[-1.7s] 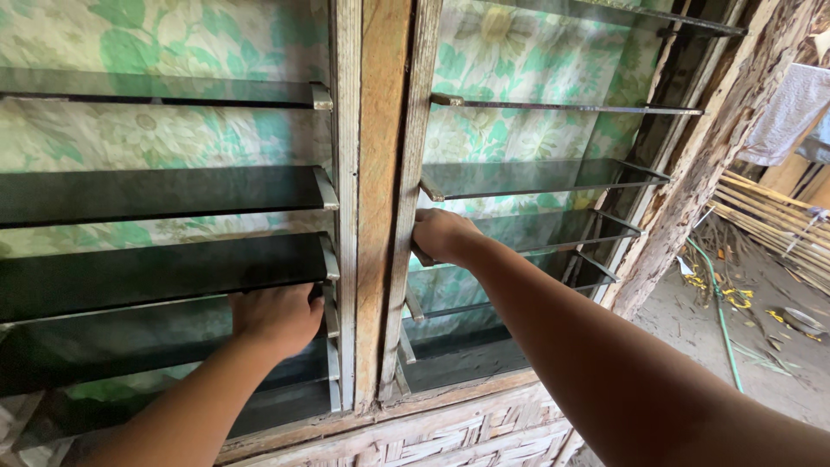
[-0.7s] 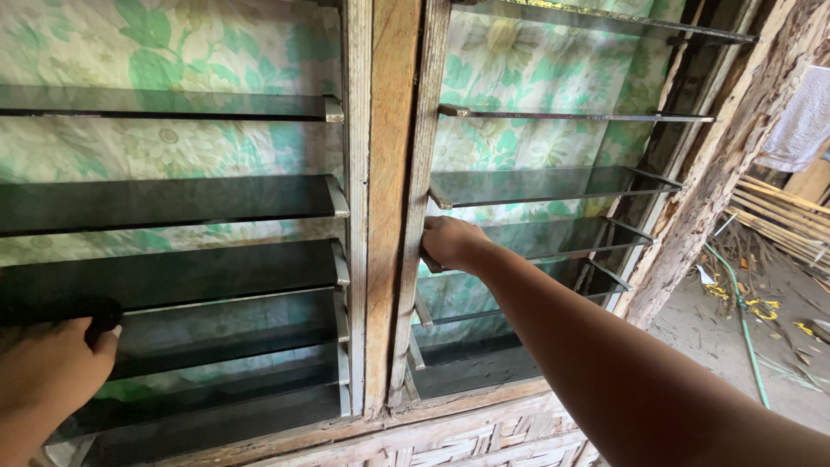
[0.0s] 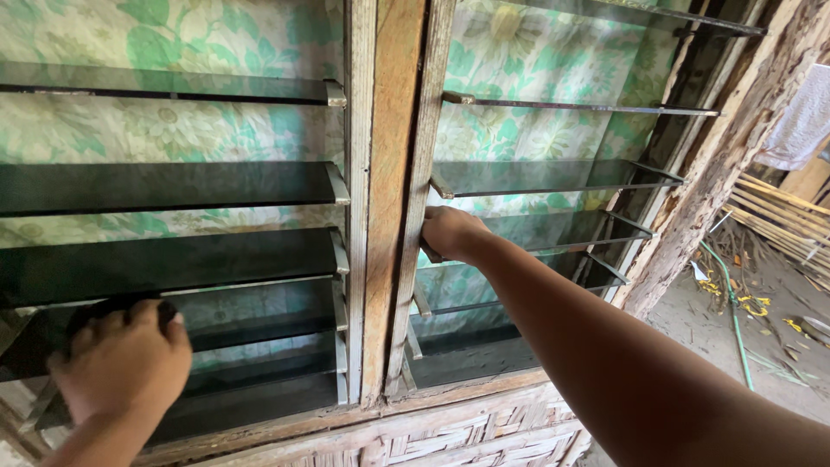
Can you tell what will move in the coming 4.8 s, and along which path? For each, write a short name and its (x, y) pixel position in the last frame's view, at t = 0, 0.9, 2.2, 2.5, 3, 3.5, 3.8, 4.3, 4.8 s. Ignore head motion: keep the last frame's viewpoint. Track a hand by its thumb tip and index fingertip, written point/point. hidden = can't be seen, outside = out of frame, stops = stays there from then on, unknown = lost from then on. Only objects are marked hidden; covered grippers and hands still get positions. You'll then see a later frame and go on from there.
black cleaning cloth: (119, 311) (296, 291) (327, 318) (318, 312) (294, 365) (296, 367) (312, 359) (328, 342) (297, 344)
left hand: (171, 326)/(143, 315) (313, 299)/(288, 288) (346, 346)/(341, 305) (318, 356)/(330, 318) (319, 417)/(319, 380) (315, 386)/(307, 353) (325, 377)/(319, 351) (355, 351)/(328, 327) (325, 359)/(313, 334)
right hand: (426, 231)/(421, 241) (430, 228)/(424, 225) stops

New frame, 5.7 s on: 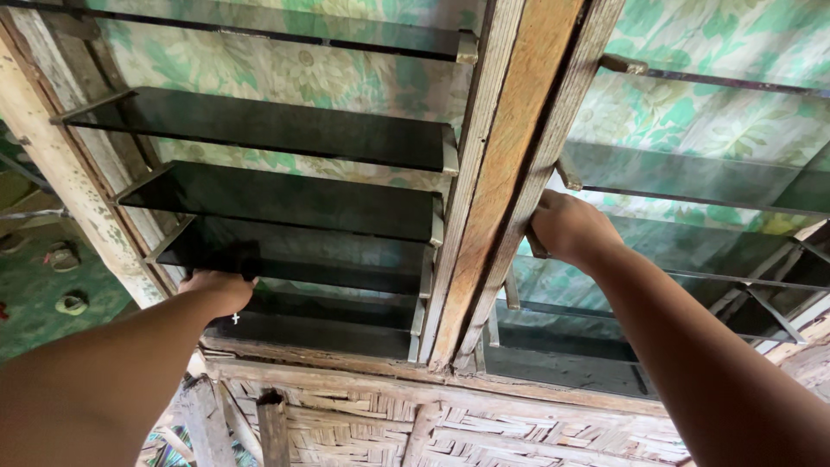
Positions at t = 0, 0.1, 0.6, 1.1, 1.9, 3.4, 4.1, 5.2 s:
black cleaning cloth: (228, 263) (230, 264) (257, 278) (284, 284) (367, 288) (323, 269) (229, 261) (331, 288)
left hand: (259, 276)/(238, 272) (258, 276)/(240, 273) (294, 292)/(270, 277) (322, 309)/(305, 285) (405, 325)/(395, 291) (350, 277)/(339, 279) (255, 283)/(243, 287) (361, 306)/(349, 291)

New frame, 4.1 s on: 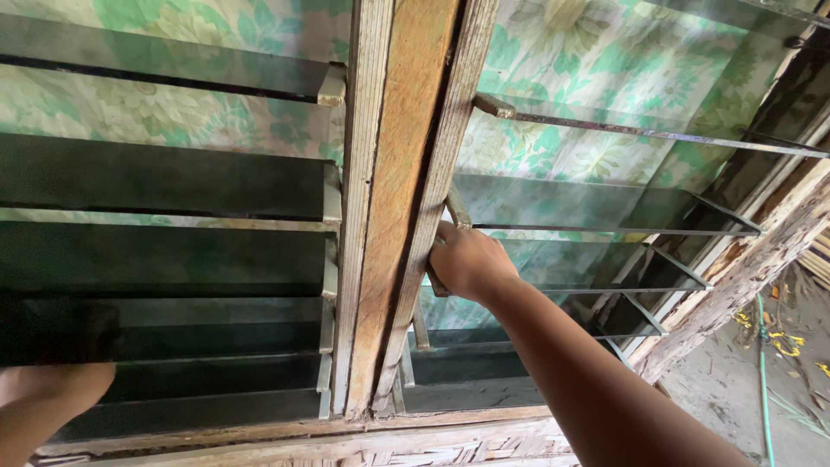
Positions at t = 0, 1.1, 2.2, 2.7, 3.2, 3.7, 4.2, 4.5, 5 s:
black cleaning cloth: (62, 333) (208, 352) (311, 420) (363, 405) (436, 401) (489, 334) (488, 332) (486, 332) (594, 321)
left hand: (105, 356)/(87, 364) (248, 367)/(234, 350) (347, 375)/(335, 357) (385, 355)/(384, 363) (431, 317)/(452, 355) (467, 320)/(461, 317) (440, 362)/(446, 332) (449, 380)/(446, 308) (457, 371)/(444, 352)
right hand: (432, 252)/(438, 246) (434, 254)/(432, 244) (450, 227)/(452, 219) (474, 287)/(466, 278) (430, 437)/(438, 341) (481, 347)/(508, 315) (450, 348)/(464, 301) (468, 346)/(482, 312) (609, 310)/(613, 296)

